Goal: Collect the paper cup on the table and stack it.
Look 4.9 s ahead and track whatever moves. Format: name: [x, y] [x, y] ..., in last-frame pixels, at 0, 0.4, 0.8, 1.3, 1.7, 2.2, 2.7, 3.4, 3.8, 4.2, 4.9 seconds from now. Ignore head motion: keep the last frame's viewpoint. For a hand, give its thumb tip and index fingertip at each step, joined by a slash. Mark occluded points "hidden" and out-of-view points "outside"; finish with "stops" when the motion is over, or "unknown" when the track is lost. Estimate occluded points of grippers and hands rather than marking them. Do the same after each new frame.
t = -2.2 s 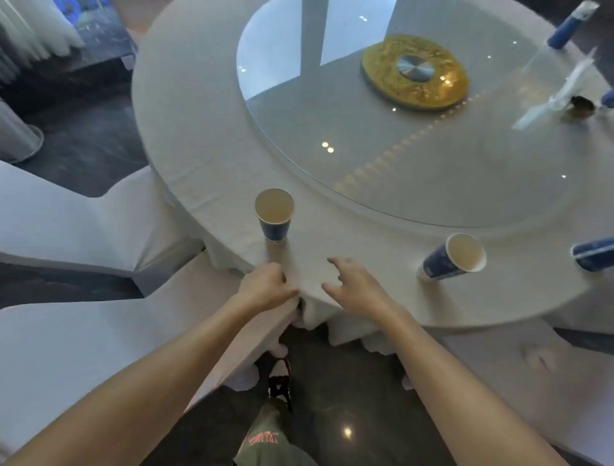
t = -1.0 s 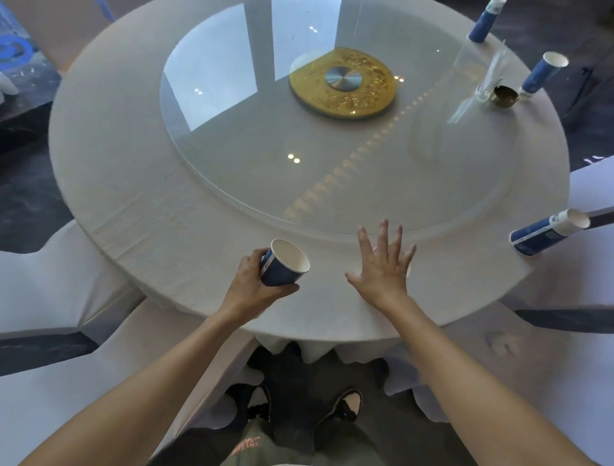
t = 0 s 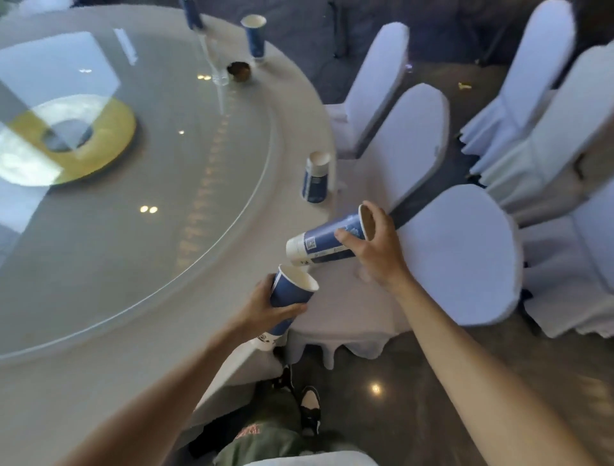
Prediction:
blue paper cup: [287, 301] [334, 269] [351, 261] [393, 260] [381, 269] [353, 276] [352, 273] [358, 223] [342, 218] [317, 228] [327, 183]
blue paper cup: [331, 239] [363, 241] [365, 245] [403, 244] [386, 257] [355, 268] [355, 266] [363, 209] [346, 203] [319, 212] [328, 160]
blue paper cup: [316, 178] [316, 178] [316, 178] [316, 178] [316, 178] [316, 178] [316, 178] [316, 178] [316, 178] [316, 178] [360, 188]
crumpled white tissue: [364, 273] [364, 273] [364, 273] [364, 273] [364, 273] [364, 273] [371, 268] [359, 218] hidden hidden hidden
left hand: [304, 307]/[287, 281] [343, 290]/[333, 258] [361, 285]/[353, 255] [408, 277]/[384, 258] [395, 281]/[368, 269] [366, 286]/[341, 277] [366, 283]/[342, 275] [375, 236]/[352, 222] [360, 229]/[330, 220] [335, 236]/[306, 230] [339, 186]/[312, 184]
right hand: [338, 231]/[360, 206] [354, 247]/[370, 224] [357, 250]/[364, 239] [388, 251]/[384, 243] [380, 255]/[377, 251] [368, 273]/[357, 255] [372, 265]/[370, 265] [357, 208]/[360, 225] [334, 182]/[334, 187] [327, 178]/[298, 168] [377, 192]/[377, 180]

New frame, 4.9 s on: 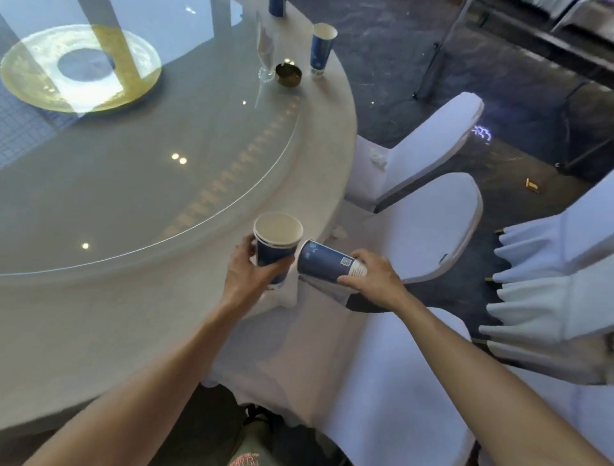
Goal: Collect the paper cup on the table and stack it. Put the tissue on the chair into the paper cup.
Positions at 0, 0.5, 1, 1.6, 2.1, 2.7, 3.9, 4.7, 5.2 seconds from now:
blue paper cup: [275, 250] [437, 262] [572, 348] [489, 256] [429, 231] [403, 212] [352, 240] [400, 152] [422, 116]
blue paper cup: [278, 230] [429, 230] [574, 325] hidden hidden hidden hidden hidden hidden
blue paper cup: [329, 263] [438, 305] [547, 361] [473, 277] [415, 239] [393, 229] [354, 252] [392, 167] [412, 131]
crumpled white tissue: [339, 233] [339, 233] [339, 233] [339, 233] [339, 233] [339, 233] [358, 241] [394, 127] [425, 106]
left hand: [292, 258]/[268, 238] [455, 274]/[420, 244] [599, 379]/[553, 322] [513, 270]/[484, 237] [450, 245]/[421, 219] [421, 214]/[390, 211] [367, 240]/[345, 240] [418, 153]/[387, 151] [438, 119]/[412, 112]
right hand: [339, 281]/[350, 264] [459, 354]/[463, 322] [562, 403]/[561, 362] [512, 234]/[495, 216] [439, 222]/[421, 206] [417, 195]/[393, 176] [359, 236]/[355, 239] [400, 125]/[396, 126] [433, 92]/[428, 112]

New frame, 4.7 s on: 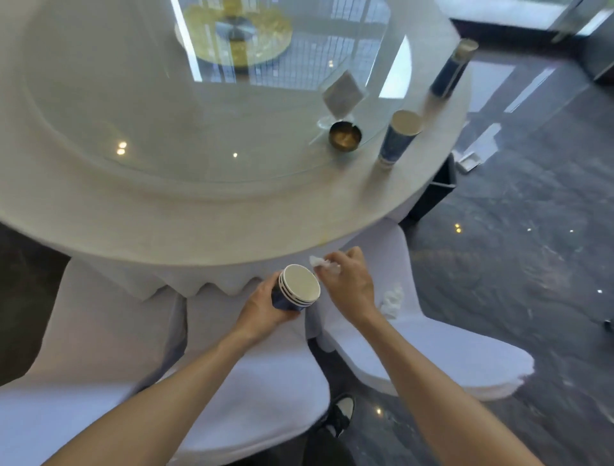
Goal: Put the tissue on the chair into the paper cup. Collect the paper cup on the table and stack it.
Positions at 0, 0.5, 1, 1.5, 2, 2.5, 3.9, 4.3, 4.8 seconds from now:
blue paper cup: [293, 291] [370, 291] [372, 263] [370, 273] [374, 272] [399, 253] outside [549, 204] [469, 166]
blue paper cup: [284, 297] [363, 298] [366, 269] [375, 265] [384, 261] [391, 258] outside [545, 211] [470, 175]
crumpled white tissue: [321, 262] [380, 284] [374, 278] [370, 275] [372, 274] hidden hidden hidden hidden
crumpled white tissue: [390, 302] [390, 302] [390, 302] [390, 302] [389, 311] [427, 240] hidden hidden hidden
left hand: [302, 315]/[291, 275] [386, 318]/[368, 275] [381, 285]/[370, 252] [377, 287]/[367, 262] [378, 288]/[369, 264] [406, 271]/[394, 241] outside [571, 213]/[532, 190] [491, 172]/[451, 162]
right hand: [317, 264]/[324, 263] [391, 277]/[381, 295] [409, 259]/[410, 249] [399, 300]/[392, 271] [397, 310]/[396, 313] [428, 244]/[430, 242] outside [591, 184]/[568, 204] [506, 131]/[494, 143]

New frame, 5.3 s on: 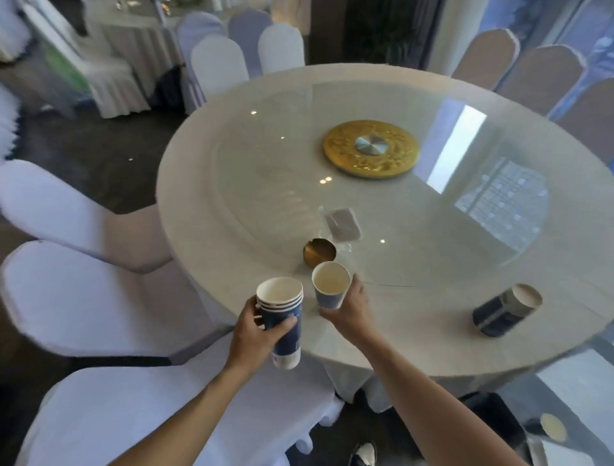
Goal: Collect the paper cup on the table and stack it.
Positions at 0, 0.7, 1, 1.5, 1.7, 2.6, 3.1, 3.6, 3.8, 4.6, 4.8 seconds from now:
blue paper cup: [282, 312] [365, 233] [434, 248] [461, 268] [466, 266] [575, 275] outside outside outside [523, 431] [515, 429]
blue paper cup: [285, 334] [382, 250] hidden hidden hidden hidden hidden hidden hidden hidden hidden
blue paper cup: [330, 286] [381, 281] [421, 284] [441, 293] [445, 294] [559, 312] hidden hidden hidden hidden hidden
blue paper cup: [506, 310] [506, 310] [506, 310] [506, 310] [506, 310] [555, 367] outside outside outside hidden hidden
crumpled white tissue: hidden hidden hidden [470, 266] [473, 261] hidden hidden outside outside [519, 433] [511, 430]
left hand: [292, 321]/[270, 298] [387, 243]/[355, 226] [460, 263]/[419, 229] [493, 285]/[458, 253] [489, 280]/[461, 252] [612, 278]/[570, 254] outside outside outside [523, 435]/[514, 415] [513, 432]/[509, 418]
right hand: [318, 309]/[352, 275] [387, 296]/[397, 267] [436, 283]/[451, 260] [478, 288]/[491, 255] [506, 310]/[505, 269] [559, 392]/[582, 388] outside outside outside [536, 451]/[528, 440] [526, 451]/[520, 439]

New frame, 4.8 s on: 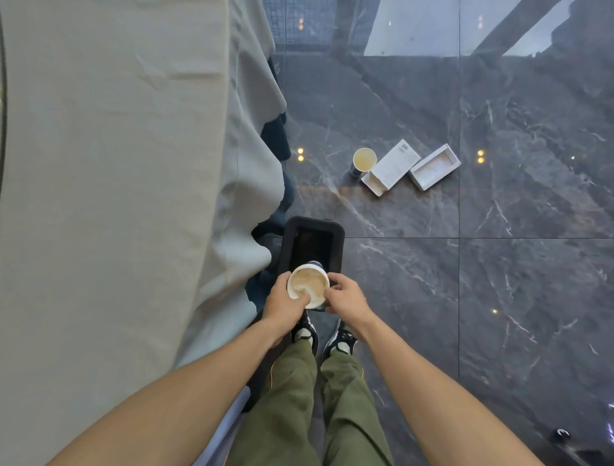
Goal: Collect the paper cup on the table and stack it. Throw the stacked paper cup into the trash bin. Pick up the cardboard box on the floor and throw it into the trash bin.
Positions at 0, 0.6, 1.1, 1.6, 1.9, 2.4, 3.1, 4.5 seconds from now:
blue paper cup: [308, 285] [306, 246] hidden hidden hidden hidden hidden hidden
white cardboard box: [391, 167] [391, 167] [391, 167] [391, 167] [391, 167] [391, 167] [399, 161] [365, 122]
white cardboard box tray: [435, 167] [435, 167] [435, 167] [435, 167] [435, 167] [435, 167] [434, 168] [367, 97]
left hand: [306, 297]/[298, 277] [293, 294]/[289, 270] [396, 247]/[364, 202] [607, 193]/[535, 112] outside/[549, 97] [523, 133]/[483, 120] [406, 166]/[392, 152] [369, 95]/[351, 102]
right hand: [328, 297]/[320, 284] [326, 286]/[324, 265] [436, 252]/[441, 219] outside outside [563, 124]/[570, 101] [434, 175]/[439, 182] [388, 147]/[387, 139]

